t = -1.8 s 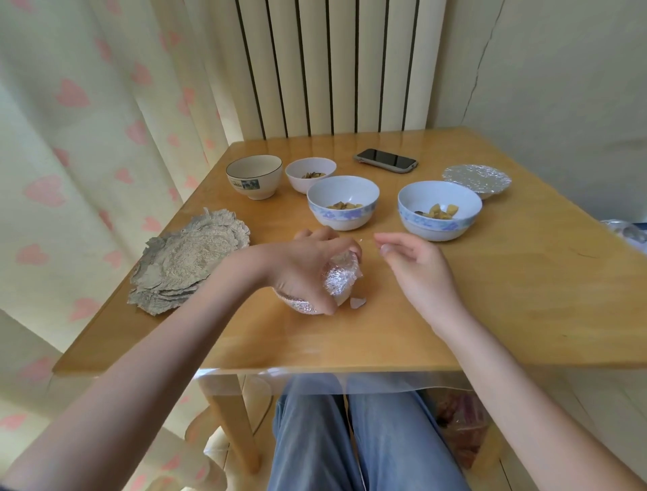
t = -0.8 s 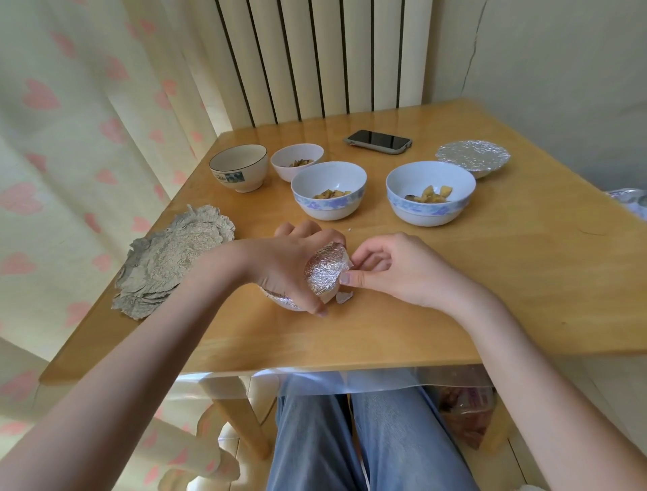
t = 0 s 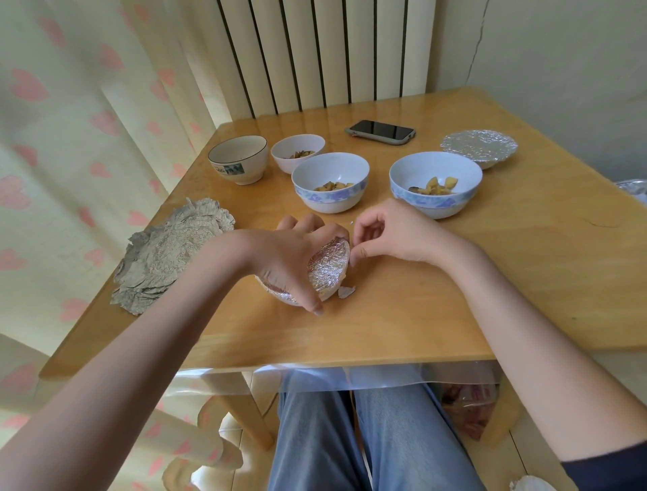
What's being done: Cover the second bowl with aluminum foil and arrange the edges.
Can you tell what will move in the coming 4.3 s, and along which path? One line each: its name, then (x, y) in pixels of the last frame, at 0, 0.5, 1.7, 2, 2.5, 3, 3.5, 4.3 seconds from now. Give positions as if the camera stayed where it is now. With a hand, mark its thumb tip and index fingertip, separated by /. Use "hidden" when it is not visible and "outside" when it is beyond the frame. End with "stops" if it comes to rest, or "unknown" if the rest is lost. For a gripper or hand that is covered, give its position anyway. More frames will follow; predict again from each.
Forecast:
small white bowl covered with aluminum foil: (303, 268) (304, 268) (291, 270) (288, 267) (285, 270) (287, 271) (285, 274) (281, 268)
left hand: (322, 312)/(351, 239) (320, 312)/(349, 239) (313, 310)/(330, 235) (298, 328)/(336, 208) (293, 312)/(333, 243) (292, 315)/(333, 246) (308, 311)/(325, 234) (290, 305)/(326, 242)
right hand: (343, 264)/(355, 253) (345, 250)/(354, 245) (357, 262)/(361, 248) (335, 298)/(345, 286) (305, 289)/(330, 278) (315, 278)/(344, 266) (345, 272)/(318, 231) (372, 275)/(355, 242)

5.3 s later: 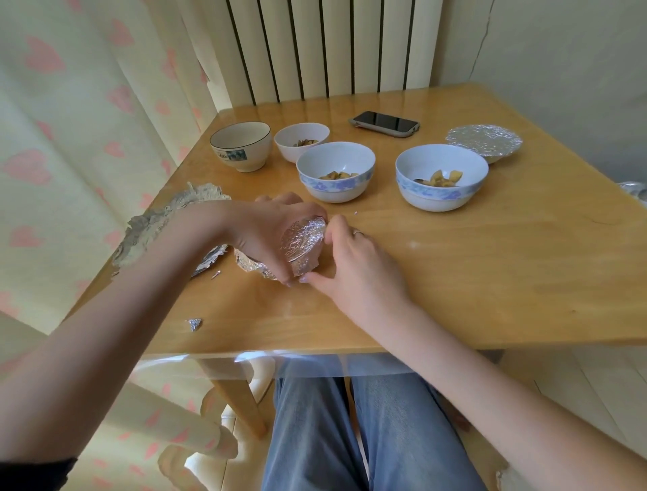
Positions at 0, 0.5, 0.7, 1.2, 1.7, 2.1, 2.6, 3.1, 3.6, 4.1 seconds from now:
left hand: (293, 286)/(329, 217) (283, 299)/(336, 222) (283, 290)/(333, 226) (288, 296)/(334, 225) (304, 281)/(330, 223) (313, 285)/(324, 229) (314, 281)/(323, 229) (315, 275)/(325, 225) (334, 287)/(335, 203) (289, 289)/(333, 229)
right hand: (299, 274)/(328, 235) (319, 283)/(317, 279) (315, 270)/(321, 262) (316, 275)/(326, 254) (308, 268)/(332, 237) (307, 274)/(326, 229) (311, 264)/(330, 226) (320, 252)/(334, 224) (340, 274)/(345, 268) (345, 280)/(343, 273)

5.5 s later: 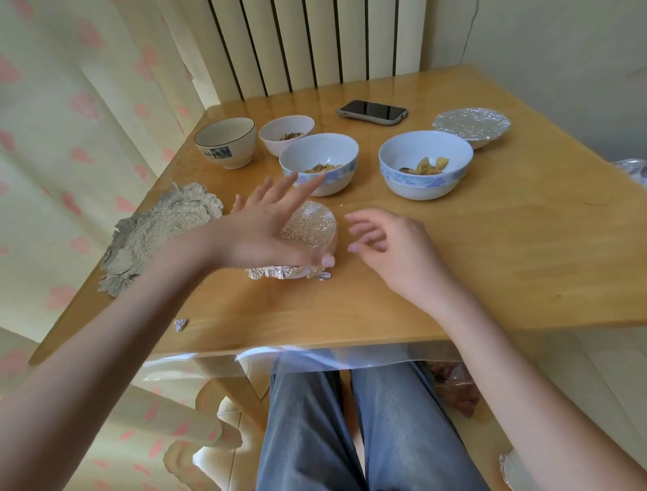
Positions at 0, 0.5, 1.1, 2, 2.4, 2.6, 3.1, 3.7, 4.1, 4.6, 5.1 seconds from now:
small white bowl covered with aluminum foil: (291, 241) (290, 245) (288, 248) (289, 246) (285, 247) (285, 247) (277, 240) (271, 243) (264, 241) stops
left hand: (330, 264)/(327, 170) (317, 282)/(337, 217) (309, 294)/(343, 221) (233, 194)/(282, 207) (272, 222)/(271, 170) (313, 293)/(343, 203) (311, 259)/(313, 207) (280, 297)/(328, 186) (299, 268)/(303, 213) (270, 283)/(323, 218) (292, 289)/(323, 226)
right hand: (349, 246)/(342, 219) (323, 261)/(328, 234) (352, 233)/(345, 225) (289, 187)/(285, 212) (344, 209)/(325, 198) (341, 261)/(340, 224) (339, 262)/(338, 224) (327, 272)/(328, 225) (321, 270)/(319, 234) (296, 268)/(310, 249) (298, 246)/(309, 239)

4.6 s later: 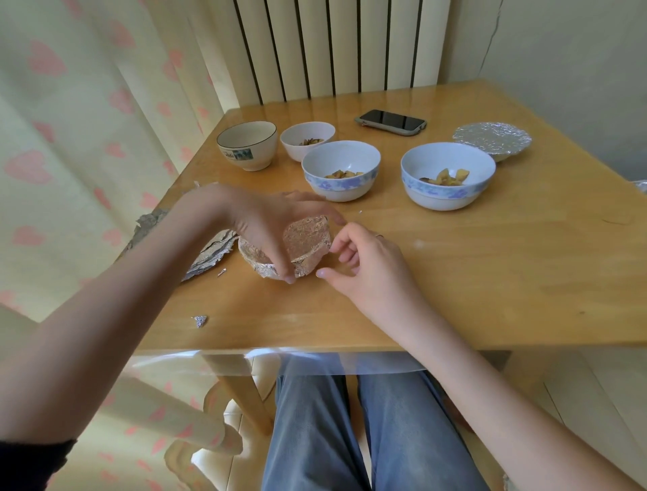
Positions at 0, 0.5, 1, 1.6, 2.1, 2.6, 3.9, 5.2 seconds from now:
small white bowl covered with aluminum foil: (285, 244) (284, 244) (285, 245) (285, 245) (282, 248) (282, 249) (276, 251) (273, 251)
left hand: (291, 284)/(345, 222) (315, 291)/(344, 231) (316, 275)/(346, 230) (316, 274)/(345, 227) (341, 264)/(334, 198) (305, 289)/(341, 230) (333, 259)/(325, 220) (291, 287)/(331, 227)
right hand: (317, 270)/(332, 252) (319, 249)/(331, 243) (321, 244)/(349, 233) (325, 231)/(355, 219) (331, 263)/(344, 255) (306, 267)/(334, 258) (326, 266)/(355, 256) (324, 279)/(322, 271)

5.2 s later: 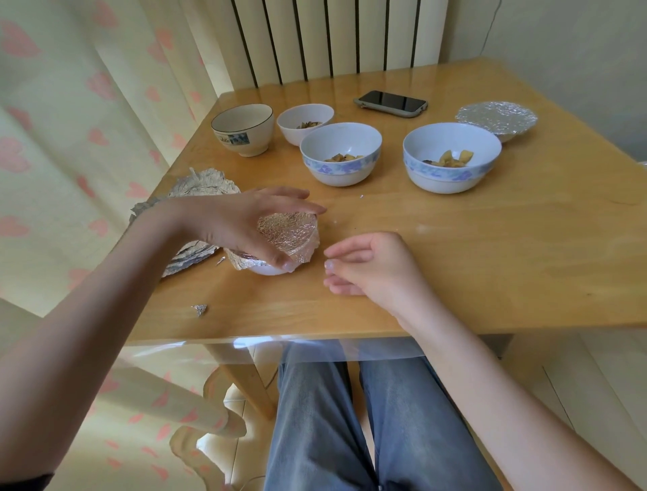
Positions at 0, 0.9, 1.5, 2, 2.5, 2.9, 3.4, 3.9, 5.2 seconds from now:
small white bowl covered with aluminum foil: (273, 238) (273, 239) (271, 239) (263, 244) (258, 247) (258, 247) (267, 246) stops
left hand: (293, 274)/(333, 212) (296, 272)/(331, 222) (302, 271)/(331, 217) (316, 257)/(308, 212) (326, 243)/(295, 184) (273, 284)/(317, 226) (300, 284)/(311, 182) (295, 274)/(328, 211) (277, 287)/(327, 223)
right hand: (326, 265)/(324, 257) (298, 256)/(334, 246) (293, 264)/(321, 247) (316, 244)/(333, 246) (325, 266)/(332, 266) (322, 269)/(327, 271) (326, 267)/(328, 270) (303, 270)/(308, 264) (311, 285)/(308, 267)

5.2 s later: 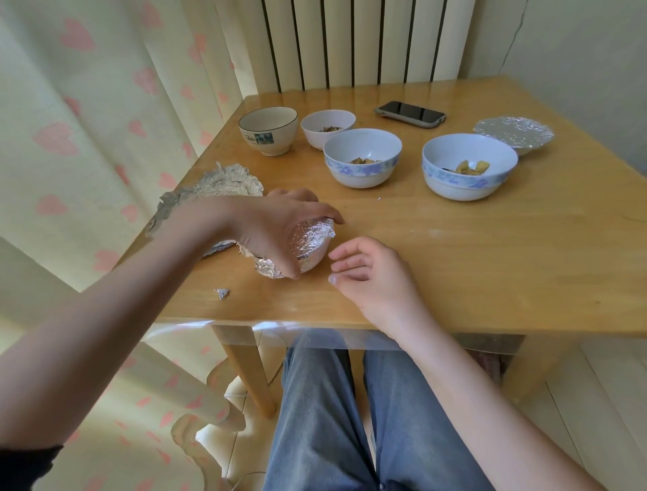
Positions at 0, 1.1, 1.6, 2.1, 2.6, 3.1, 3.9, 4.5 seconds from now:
left hand: (296, 276)/(347, 220) (296, 272)/(336, 206) (298, 274)/(336, 208) (300, 273)/(341, 208) (299, 273)/(343, 209) (299, 274)/(343, 209) (311, 268)/(331, 202) (312, 264)/(330, 201)
right hand: (329, 276)/(328, 258) (318, 270)/(338, 252) (315, 256)/(332, 246) (318, 257)/(339, 241) (317, 253)/(351, 258) (309, 262)/(335, 264) (315, 266)/(333, 265) (340, 293)/(337, 241)

